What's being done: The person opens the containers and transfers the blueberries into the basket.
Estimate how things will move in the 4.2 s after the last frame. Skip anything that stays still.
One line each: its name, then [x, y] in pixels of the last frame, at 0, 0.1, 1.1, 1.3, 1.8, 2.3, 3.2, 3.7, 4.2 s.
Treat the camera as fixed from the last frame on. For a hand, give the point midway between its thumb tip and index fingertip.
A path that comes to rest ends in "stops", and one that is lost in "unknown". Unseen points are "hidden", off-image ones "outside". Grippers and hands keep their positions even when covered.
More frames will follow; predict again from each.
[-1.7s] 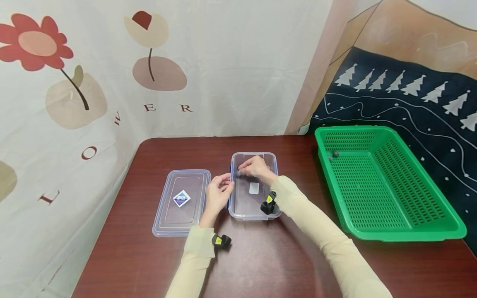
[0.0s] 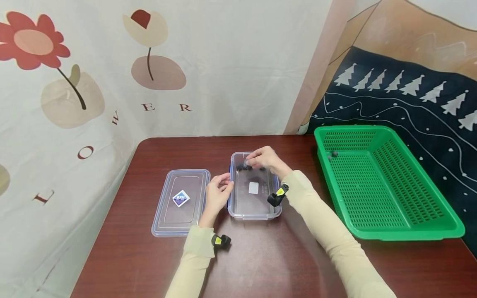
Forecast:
dark blueberry: [247, 161] [250, 158] [290, 141] [303, 139] [333, 140] [348, 148] [339, 177] stops
right hand: [240, 162] [244, 158] [286, 140] [298, 137] [328, 140] [343, 148] [345, 156] [331, 144] [302, 136]

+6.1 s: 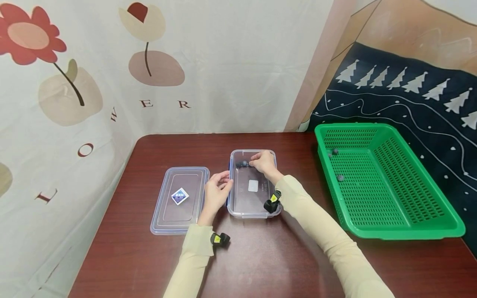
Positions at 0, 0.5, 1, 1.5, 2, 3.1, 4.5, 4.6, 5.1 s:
dark blueberry: [250, 164] [249, 165] [248, 167] [246, 165] [252, 153] [324, 136] [372, 157] [345, 159] [345, 159]
right hand: [243, 161] [243, 165] [241, 168] [241, 165] [246, 153] [316, 135] [358, 155] [358, 155] [346, 140]

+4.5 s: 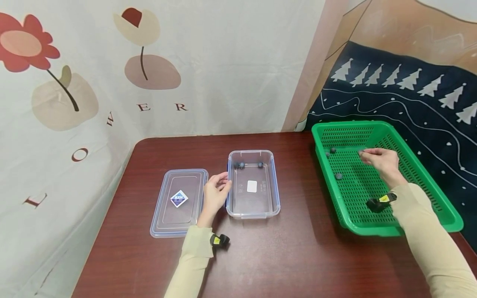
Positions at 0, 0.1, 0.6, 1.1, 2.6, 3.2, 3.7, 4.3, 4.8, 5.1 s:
dark blueberry: [361, 153] [334, 155] stops
dark blueberry: [241, 166] [241, 166] [241, 166] [241, 166] [241, 166] [241, 166] [242, 168] [242, 163] [245, 152] [258, 143]
right hand: [355, 153] [354, 152] [342, 139] [311, 129] [236, 159] [236, 166] [235, 169] [237, 164] [240, 152] [254, 142]

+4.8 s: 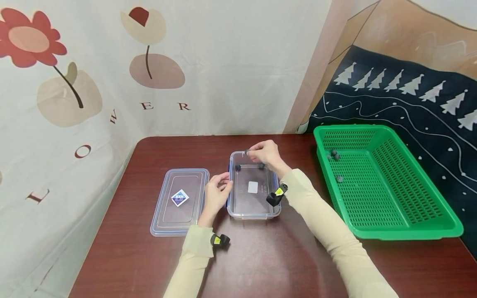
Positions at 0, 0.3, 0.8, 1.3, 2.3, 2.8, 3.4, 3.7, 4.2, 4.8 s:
dark blueberry: [248, 152] [262, 143] [290, 134] [322, 132] [361, 152] [332, 159] stops
right hand: [242, 153] [256, 143] [285, 133] [317, 132] [356, 152] [357, 154] [330, 137] [308, 133] [274, 133] [242, 150]

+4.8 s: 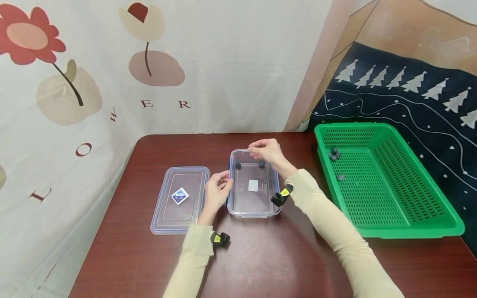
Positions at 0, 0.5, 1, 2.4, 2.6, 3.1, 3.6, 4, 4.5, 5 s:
dark blueberry: [238, 166] [238, 166] [239, 166] [244, 157] [249, 151] [279, 138] [327, 137] [351, 149] [363, 154] [339, 165]
right hand: [242, 149] [233, 160] [232, 165] [239, 159] [244, 153] [273, 139] [320, 139] [346, 149] [357, 155] [349, 147]

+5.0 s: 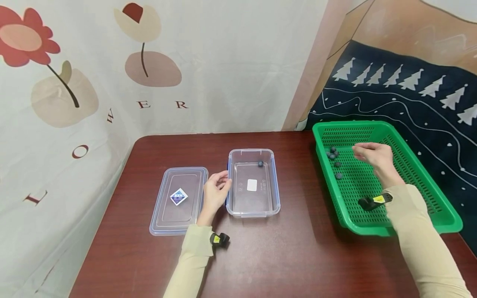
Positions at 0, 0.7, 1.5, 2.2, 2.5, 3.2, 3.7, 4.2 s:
dark blueberry: [260, 164] [260, 164] [260, 164] [260, 164] [260, 164] [260, 164] [238, 167] [238, 169]
right hand: [347, 146] [291, 136] [251, 154] [250, 162] [246, 162] [234, 161] [232, 165] [230, 168]

